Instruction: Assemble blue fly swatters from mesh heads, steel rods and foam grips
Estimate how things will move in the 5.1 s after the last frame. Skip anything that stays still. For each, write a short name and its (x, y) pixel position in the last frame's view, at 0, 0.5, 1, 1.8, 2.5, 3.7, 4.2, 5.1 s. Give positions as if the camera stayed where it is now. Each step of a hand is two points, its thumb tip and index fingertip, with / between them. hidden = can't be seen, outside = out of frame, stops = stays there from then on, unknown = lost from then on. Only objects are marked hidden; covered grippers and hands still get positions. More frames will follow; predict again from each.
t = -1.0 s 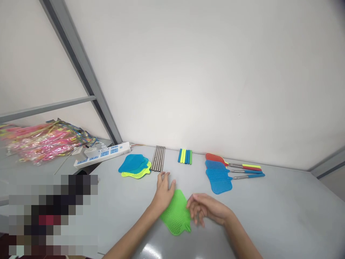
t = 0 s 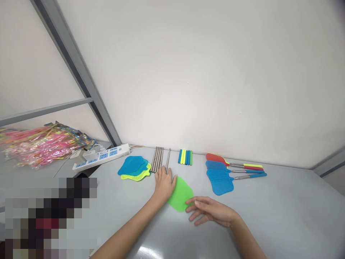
green mesh swatter head: (180, 194) (180, 183) (172, 177) stops
telescopic steel rod: (168, 161) (168, 159) (173, 166) (192, 190) (202, 203) (214, 193) (208, 195) (201, 197)
left hand: (175, 176)/(171, 169) (169, 164)/(170, 159) (172, 176)/(174, 177) (191, 197)/(195, 200) (203, 214)/(207, 219) (206, 232)/(213, 241) (206, 226)/(214, 231) (205, 209)/(204, 208)
right hand: (197, 202)/(188, 205) (200, 188)/(193, 188) (196, 186)/(192, 182) (198, 183)/(190, 188) (209, 175)/(203, 181) (231, 156)/(230, 162) (212, 158)/(204, 165) (200, 165)/(196, 174)

